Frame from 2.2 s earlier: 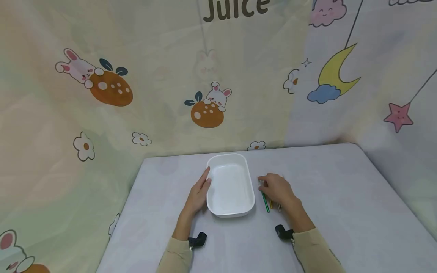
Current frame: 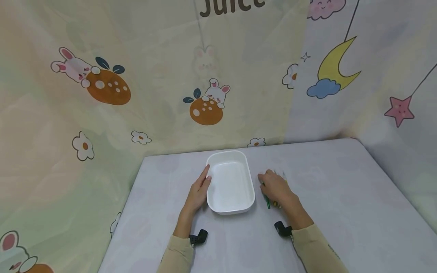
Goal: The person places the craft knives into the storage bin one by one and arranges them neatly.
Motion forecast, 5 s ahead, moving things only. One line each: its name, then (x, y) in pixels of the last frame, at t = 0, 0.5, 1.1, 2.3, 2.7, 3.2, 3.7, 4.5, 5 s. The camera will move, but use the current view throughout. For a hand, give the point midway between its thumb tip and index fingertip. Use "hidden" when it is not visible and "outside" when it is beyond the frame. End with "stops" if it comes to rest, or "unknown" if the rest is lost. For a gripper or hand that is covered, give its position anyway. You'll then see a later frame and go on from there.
green craft knife: (265, 195) (267, 196) (269, 187) (260, 171) (253, 170) (241, 176) (234, 176) (226, 180) (224, 182)
right hand: (262, 183) (262, 181) (262, 171) (260, 164) (252, 166) (240, 171) (232, 171) (223, 174) (222, 177)

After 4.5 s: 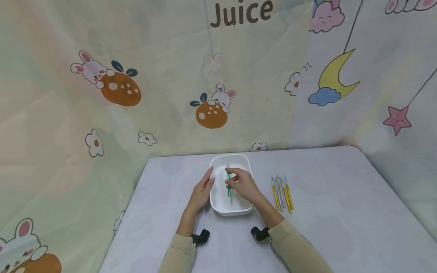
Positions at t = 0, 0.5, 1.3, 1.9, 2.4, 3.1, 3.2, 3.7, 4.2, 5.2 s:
green craft knife: (229, 181) (227, 183) (226, 190) (226, 193) (225, 195) (225, 195) (225, 195) (224, 196) (220, 195) (220, 195)
right hand: (226, 176) (225, 179) (223, 189) (222, 193) (222, 195) (222, 197) (222, 197) (221, 196) (222, 188) (228, 174)

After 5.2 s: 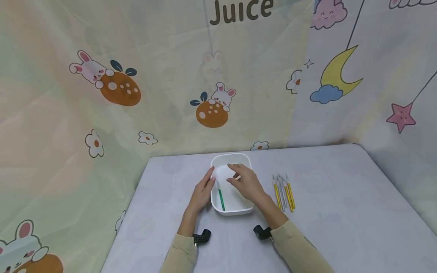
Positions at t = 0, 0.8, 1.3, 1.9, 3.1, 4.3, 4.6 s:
right hand: (229, 173) (243, 169) (251, 166) (260, 164) (274, 166) (272, 175) (272, 176)

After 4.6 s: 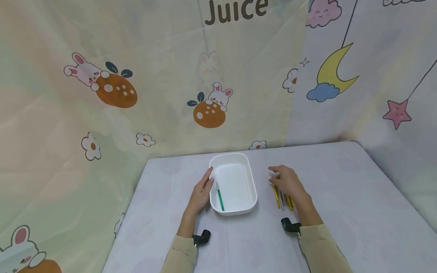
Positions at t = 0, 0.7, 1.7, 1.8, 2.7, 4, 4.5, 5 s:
gold craft knife: (275, 192) (275, 192) (270, 194) (270, 194) (268, 193) (267, 188) (264, 181) (261, 172)
right hand: (271, 175) (270, 176) (265, 184) (265, 184) (264, 184) (264, 177) (264, 171) (262, 161)

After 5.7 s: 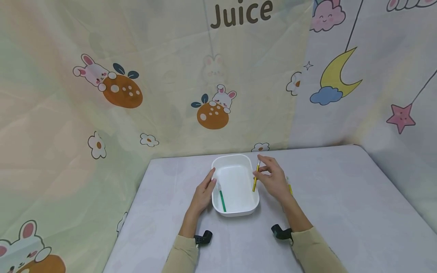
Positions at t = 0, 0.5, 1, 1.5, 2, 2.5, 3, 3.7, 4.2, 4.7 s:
gold craft knife: (257, 174) (249, 177) (246, 179) (239, 180) (232, 182) (232, 186) (231, 192) stops
right hand: (257, 165) (250, 167) (245, 169) (238, 170) (231, 173) (230, 179) (228, 186) (228, 189) (227, 192) (227, 194)

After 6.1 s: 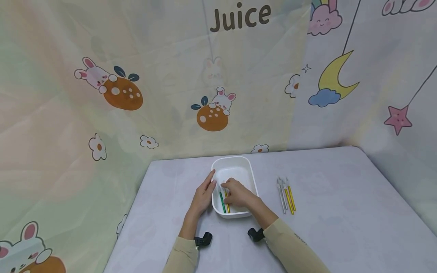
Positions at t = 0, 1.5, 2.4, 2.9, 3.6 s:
right hand: (223, 195) (223, 188) (237, 177) (244, 173) (256, 167)

